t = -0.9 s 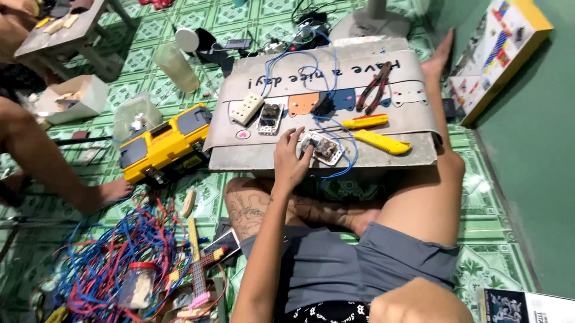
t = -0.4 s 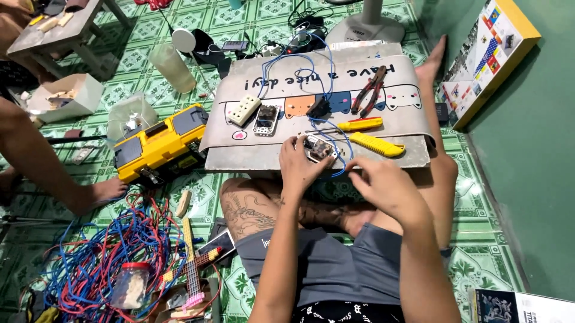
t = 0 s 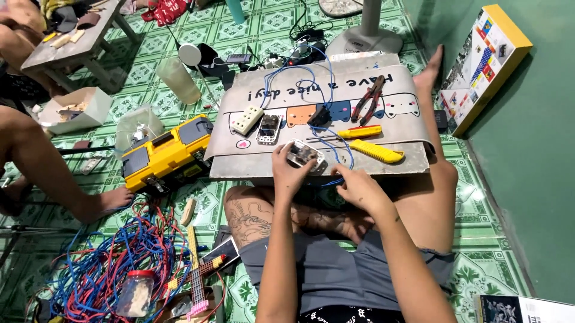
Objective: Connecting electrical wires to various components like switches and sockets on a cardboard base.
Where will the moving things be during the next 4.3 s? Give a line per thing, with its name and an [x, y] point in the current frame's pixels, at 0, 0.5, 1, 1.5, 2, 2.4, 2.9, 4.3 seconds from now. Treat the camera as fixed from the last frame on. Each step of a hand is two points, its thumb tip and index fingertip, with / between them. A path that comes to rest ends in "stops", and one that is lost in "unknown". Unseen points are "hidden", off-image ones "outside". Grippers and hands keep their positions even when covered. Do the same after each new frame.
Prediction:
white electrical socket module: [306, 157] [281, 167] [289, 198] [292, 209] [289, 209] [296, 212] [275, 208] [300, 203]
blue electrical wires: [347, 156] [339, 158] [336, 155] [339, 154] [340, 161] [340, 158] [325, 157] [334, 149]
left hand: [316, 163]/[294, 143] [284, 162]/[270, 149] [294, 172]/[297, 182] [309, 188]/[309, 200] [294, 183]/[312, 188] [308, 185]/[322, 191] [277, 183]/[299, 186] [309, 179]/[325, 182]
right hand: [338, 188]/[333, 173] [337, 179]/[336, 174] [338, 169]/[337, 165] [347, 165]/[345, 160] [332, 187]/[327, 187] [335, 183]/[329, 181] [334, 171]/[332, 143] [321, 170]/[324, 175]

